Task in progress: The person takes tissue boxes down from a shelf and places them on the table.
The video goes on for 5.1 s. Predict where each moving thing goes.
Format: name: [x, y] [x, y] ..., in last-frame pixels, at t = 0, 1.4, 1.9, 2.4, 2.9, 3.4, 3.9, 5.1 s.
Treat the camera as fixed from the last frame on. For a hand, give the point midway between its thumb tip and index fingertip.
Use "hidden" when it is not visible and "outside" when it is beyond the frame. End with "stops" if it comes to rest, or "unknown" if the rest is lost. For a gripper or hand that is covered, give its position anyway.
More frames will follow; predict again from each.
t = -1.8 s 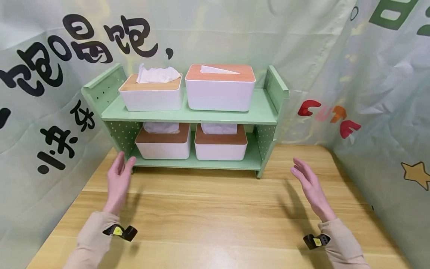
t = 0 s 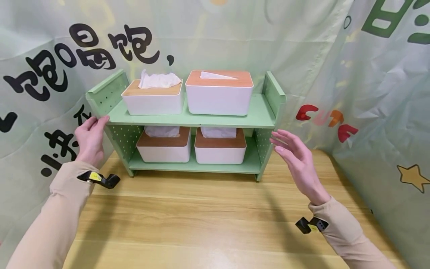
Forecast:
right hand: [281, 139] [263, 117] [261, 107] [258, 98] [253, 89] [247, 83] [245, 80] [248, 76]

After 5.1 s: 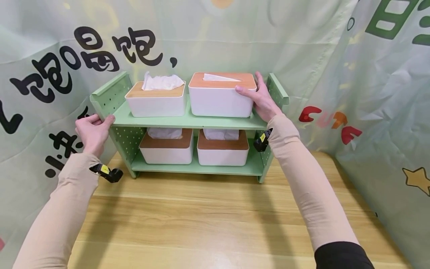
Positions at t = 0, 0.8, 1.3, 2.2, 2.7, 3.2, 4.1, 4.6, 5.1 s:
right hand: [251, 78] [249, 79] [241, 83] [242, 82] [242, 82] [242, 81] [245, 77] [249, 77] [254, 80]

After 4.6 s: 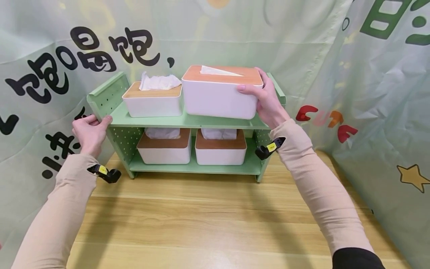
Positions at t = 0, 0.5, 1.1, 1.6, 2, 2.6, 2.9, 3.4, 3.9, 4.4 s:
large white tissue box with wooden lid: [222, 91] [226, 95] [233, 107] [245, 122] [255, 136] [269, 156] [274, 165] [280, 174] [288, 181] [294, 186]
right hand: [246, 77] [251, 80] [260, 90] [273, 106] [283, 122] [297, 147] [301, 158] [307, 168] [314, 177] [319, 181]

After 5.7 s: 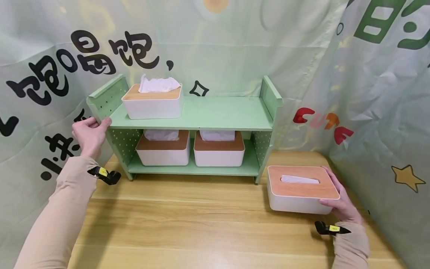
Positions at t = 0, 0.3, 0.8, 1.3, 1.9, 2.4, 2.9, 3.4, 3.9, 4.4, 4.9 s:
large white tissue box with wooden lid: [302, 189] [301, 188] [298, 186] [298, 185] [298, 183] [296, 179] [293, 172] [292, 171] [291, 168] stops
right hand: [325, 183] [323, 183] [319, 181] [320, 181] [321, 180] [320, 177] [318, 170] [315, 162] [316, 159] [315, 156] [314, 155]

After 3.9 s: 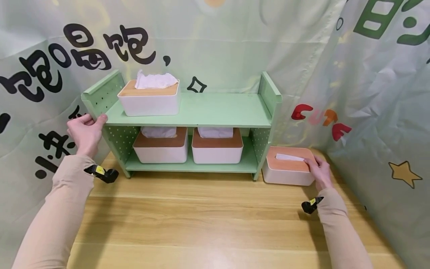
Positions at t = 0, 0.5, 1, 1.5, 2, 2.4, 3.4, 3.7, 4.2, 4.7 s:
right hand: [314, 155] [313, 153] [312, 152] [312, 151] [312, 151] [317, 150] [319, 151] [317, 150] [313, 145] [304, 140]

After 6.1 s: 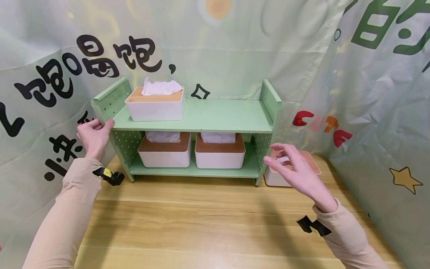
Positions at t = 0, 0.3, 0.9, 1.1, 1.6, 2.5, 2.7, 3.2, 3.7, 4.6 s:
right hand: [272, 154] [260, 150] [235, 132] [232, 125] [225, 113] [202, 105] [198, 103] [189, 99] [181, 97] [176, 96]

